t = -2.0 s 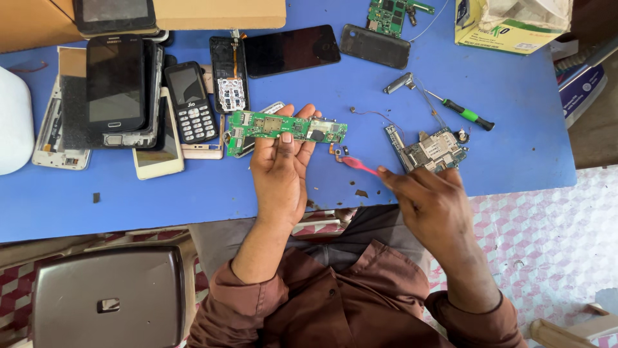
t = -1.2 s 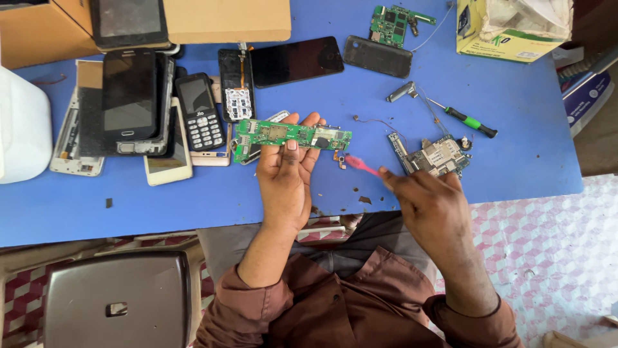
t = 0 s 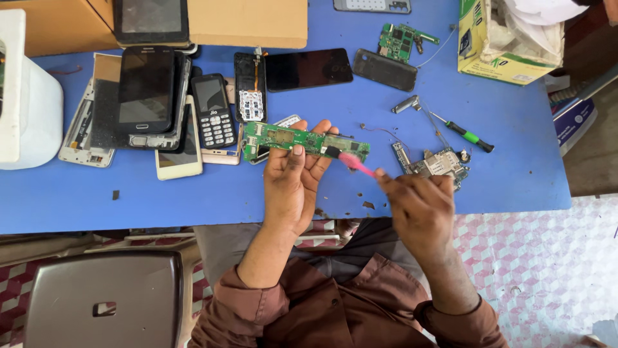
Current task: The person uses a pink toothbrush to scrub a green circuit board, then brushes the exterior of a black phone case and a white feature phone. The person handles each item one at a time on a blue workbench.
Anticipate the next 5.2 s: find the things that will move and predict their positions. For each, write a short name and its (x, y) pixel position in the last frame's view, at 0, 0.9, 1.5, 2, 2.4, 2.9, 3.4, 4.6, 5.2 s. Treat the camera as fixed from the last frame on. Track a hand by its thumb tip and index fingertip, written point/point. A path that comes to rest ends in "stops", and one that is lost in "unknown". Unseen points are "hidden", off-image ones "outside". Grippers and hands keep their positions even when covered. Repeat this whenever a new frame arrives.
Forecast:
pink toothbrush: (368, 171) (602, 254) (563, 312) (569, 289) (569, 292) (559, 291) (556, 288) (385, 172) (374, 175)
right hand: (390, 183)/(387, 183) (541, 289)/(541, 259) outside/(601, 297) outside/(603, 286) outside/(603, 282) outside/(612, 281) outside/(606, 277) (409, 199)/(398, 171) (407, 197)/(395, 171)

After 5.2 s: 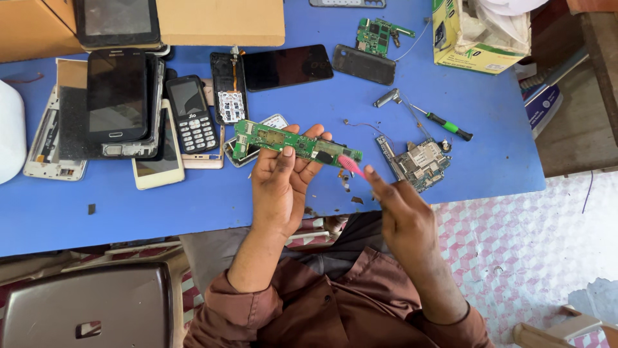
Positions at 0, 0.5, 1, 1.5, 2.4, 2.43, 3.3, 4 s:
pink toothbrush: (359, 172) (403, 152) (388, 163) (352, 173) (542, 169) (547, 167) (533, 100) hidden
long green circuit board: (297, 145) (300, 147) (292, 159) (310, 139) (386, 165) (386, 169) (354, 190) (348, 178)
left hand: (287, 146)/(296, 130) (287, 148)/(297, 134) (257, 133)/(292, 138) (279, 119)/(328, 110) (391, 176)/(388, 149) (388, 175)/(389, 154) (360, 225)/(371, 186) (248, 159)/(222, 133)
right hand: (392, 192)/(380, 167) (413, 180)/(409, 153) (383, 181)/(390, 164) (379, 197)/(357, 182) (519, 188)/(542, 173) (523, 184)/(545, 170) (521, 116)/(540, 99) (502, 137)/(495, 144)

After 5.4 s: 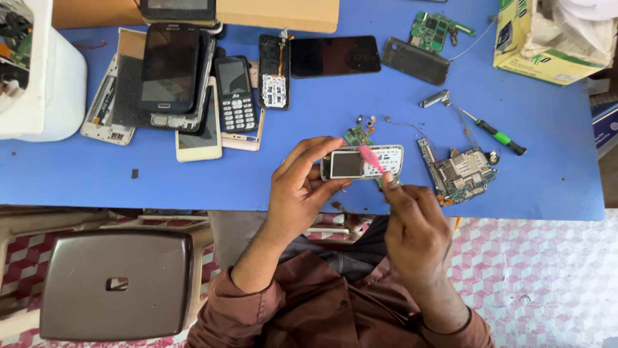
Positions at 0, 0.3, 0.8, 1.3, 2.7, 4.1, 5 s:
pink toothbrush: (379, 167) (384, 163) (544, 144) (596, 72) (581, 94) (589, 92) (575, 87)
long green circuit board: (362, 141) (362, 141) (362, 141) (362, 141) (417, 192) (469, 184) (462, 175)
white feature phone: (362, 162) (356, 161) (319, 141) (304, 133) (307, 140) stops
left hand: (346, 179)/(341, 140) (342, 175)/(336, 138) (320, 156)/(307, 124) (318, 156)/(298, 135) (402, 186)/(410, 179) (483, 198)/(473, 191) (419, 106)/(420, 97)
right hand: (394, 204)/(379, 180) (403, 200)/(388, 178) (535, 170)/(545, 158) (593, 80)/(602, 67) (578, 107)/(586, 89) (581, 110)/(593, 93) (573, 111)/(580, 94)

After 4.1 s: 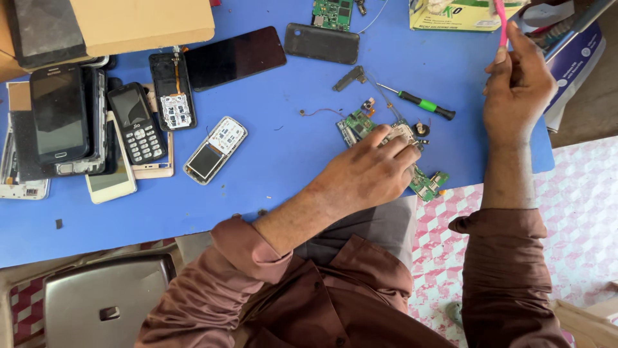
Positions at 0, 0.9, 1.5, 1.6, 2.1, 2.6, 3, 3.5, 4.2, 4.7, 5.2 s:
pink toothbrush: (503, 31) (487, 29) (485, 35) stops
left hand: (404, 173)/(395, 167) (314, 91)/(311, 82) (340, 125)/(333, 119) (339, 123)/(333, 118) (332, 94)/(325, 90) (330, 91)/(326, 87) (336, 111)/(327, 103) (340, 114)/(336, 111) (339, 114)/(340, 109) (334, 113)/(341, 103) (340, 109)/(338, 94)
right hand: (499, 53)/(508, 31) (490, 56)/(494, 36) (488, 51)/(491, 36) stops

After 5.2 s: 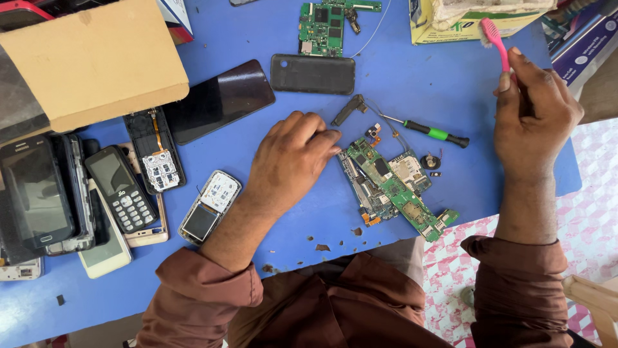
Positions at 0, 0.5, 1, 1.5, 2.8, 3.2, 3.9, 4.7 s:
pink toothbrush: (503, 54) (502, 54) (503, 52) (507, 54) (508, 55) (503, 53) (506, 52) (516, 59)
black phone case: (313, 74) (313, 74) (313, 74) (313, 74) (313, 74) (313, 74) (310, 103) (285, 88)
left hand: (338, 153)/(335, 137) (332, 142)/(325, 137) (339, 154)/(341, 145) (324, 134)/(318, 130) (329, 138)/(321, 133) (291, 112)/(282, 76) (303, 125)/(280, 83) (254, 88)/(212, 31)

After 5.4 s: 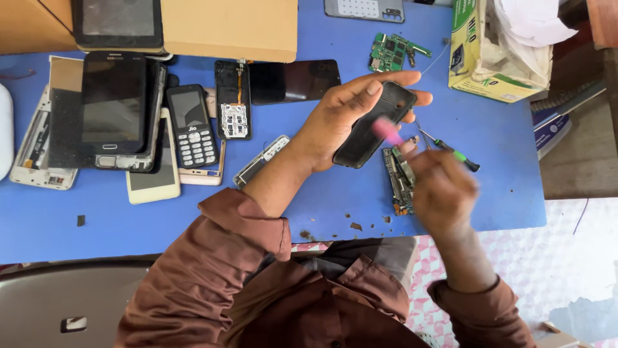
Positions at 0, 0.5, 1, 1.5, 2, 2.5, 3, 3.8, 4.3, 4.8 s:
pink toothbrush: (396, 138) (385, 134) (352, 140) (348, 163) (387, 147) (377, 148) (370, 114) (353, 110) (341, 107) (340, 85)
black phone case: (373, 124) (373, 112) (361, 111) (345, 104) (353, 95) (324, 103) (336, 102) (307, 97) (313, 92) (312, 90)
left hand: (378, 86)/(412, 80) (361, 73)/(399, 66) (323, 67)/(376, 77) (302, 53)/(358, 63) (300, 60)/(346, 62) (281, 69)/(325, 68) (286, 68)/(335, 66) (290, 68)/(318, 66) (296, 71)/(315, 61) (288, 58)/(318, 54)
right hand: (411, 160)/(401, 151) (403, 163)/(391, 155) (374, 171)/(365, 147) (372, 192)/(360, 170) (385, 186)/(378, 170) (391, 185)/(383, 164) (386, 155)/(379, 134) (346, 126)/(334, 108) (360, 125)/(351, 114) (360, 117)/(350, 103)

